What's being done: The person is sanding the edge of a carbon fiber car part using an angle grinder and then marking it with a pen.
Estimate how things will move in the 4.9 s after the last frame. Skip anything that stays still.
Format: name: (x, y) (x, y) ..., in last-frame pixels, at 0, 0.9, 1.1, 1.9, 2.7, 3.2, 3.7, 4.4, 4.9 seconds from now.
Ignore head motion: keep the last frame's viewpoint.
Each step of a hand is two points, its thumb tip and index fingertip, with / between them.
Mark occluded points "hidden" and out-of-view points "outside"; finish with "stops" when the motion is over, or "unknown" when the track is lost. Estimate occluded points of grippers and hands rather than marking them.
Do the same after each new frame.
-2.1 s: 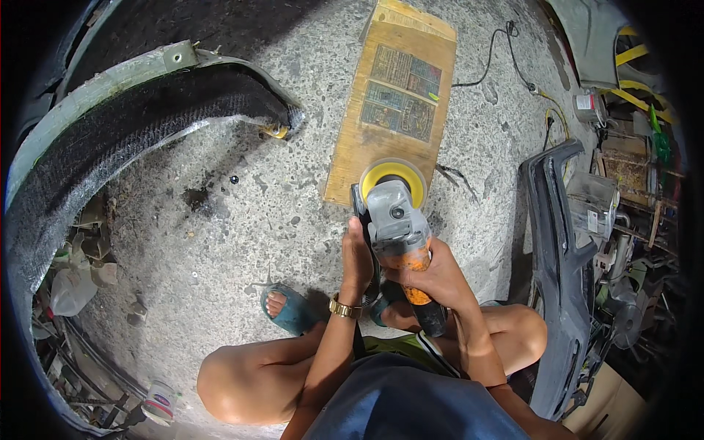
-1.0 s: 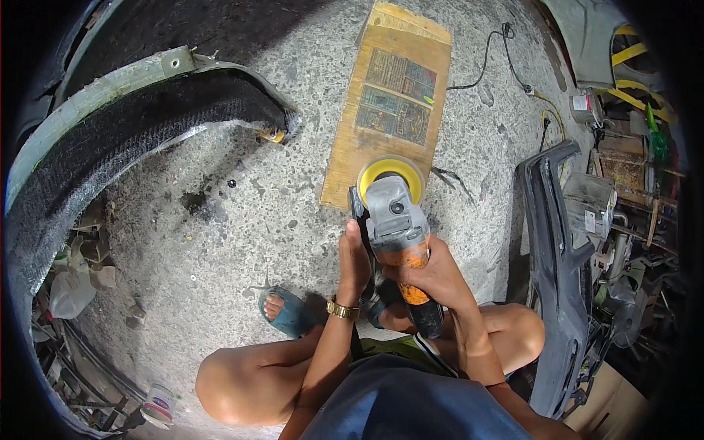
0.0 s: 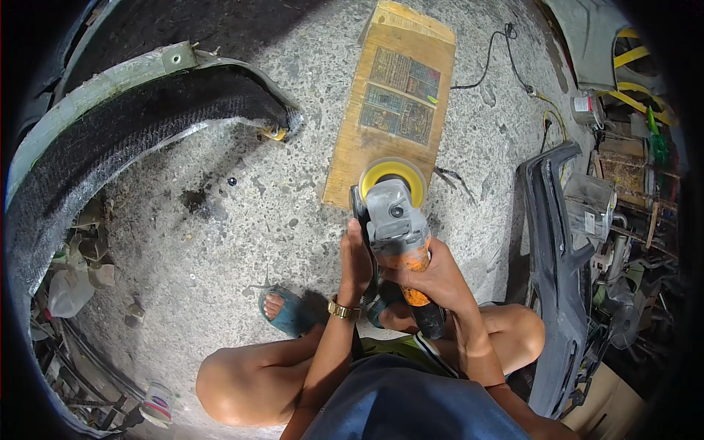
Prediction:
orange and gray angle grinder: (401, 245) (455, 238) (517, 221) (540, 183) (538, 177) (540, 218) (465, 269) (417, 256) (414, 261)
narrow black carbon fiber trim piece: (365, 241) (363, 242) (364, 233) (331, 159) (376, 199) (301, 125) (308, 129) (327, 135) (322, 136)
left hand: (345, 218)/(378, 219) (353, 205)/(380, 223) (357, 194)/(378, 205) (245, 199)/(282, 152) (353, 220)/(360, 194) (326, 146)/(344, 143) (293, 107)/(332, 101) (294, 108)/(340, 106) (281, 111)/(340, 110)
right hand: (388, 274)/(393, 238) (439, 259)/(434, 234) (513, 235)/(490, 208) (554, 187)/(511, 171) (551, 176)/(508, 169) (521, 259)/(508, 209) (444, 311)/(443, 274) (405, 287)/(408, 256) (400, 289)/(406, 253)

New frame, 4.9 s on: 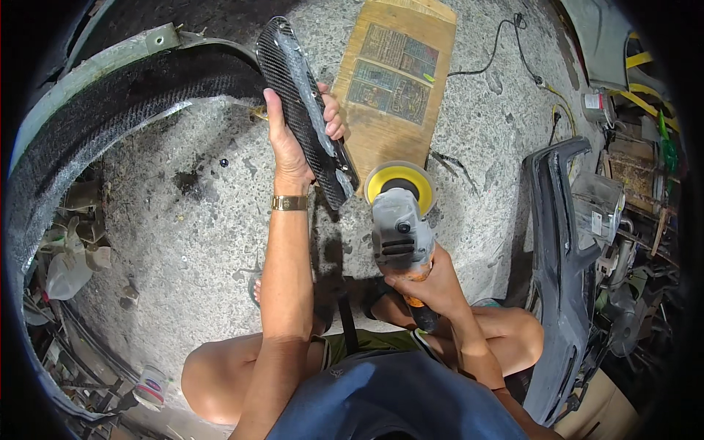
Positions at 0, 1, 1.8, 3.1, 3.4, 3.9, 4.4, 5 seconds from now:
orange and gray angle grinder: (405, 249) (404, 238) (400, 239) (396, 233) (402, 230) (399, 230) stops
narrow black carbon fiber trim piece: (307, 112) (312, 113) (314, 112) (317, 110) (319, 110) stops
left hand: (265, 87)/(326, 86) (270, 86)/(328, 86) (275, 84)/(329, 86) (282, 84)/(333, 87) (284, 84)/(333, 87) (289, 83)/(334, 87) unknown
right hand: (388, 279)/(397, 240) (391, 267)/(399, 226) (386, 269)/(394, 231) (380, 266)/(392, 229) (386, 263)/(393, 228) (380, 264)/(391, 229) stops

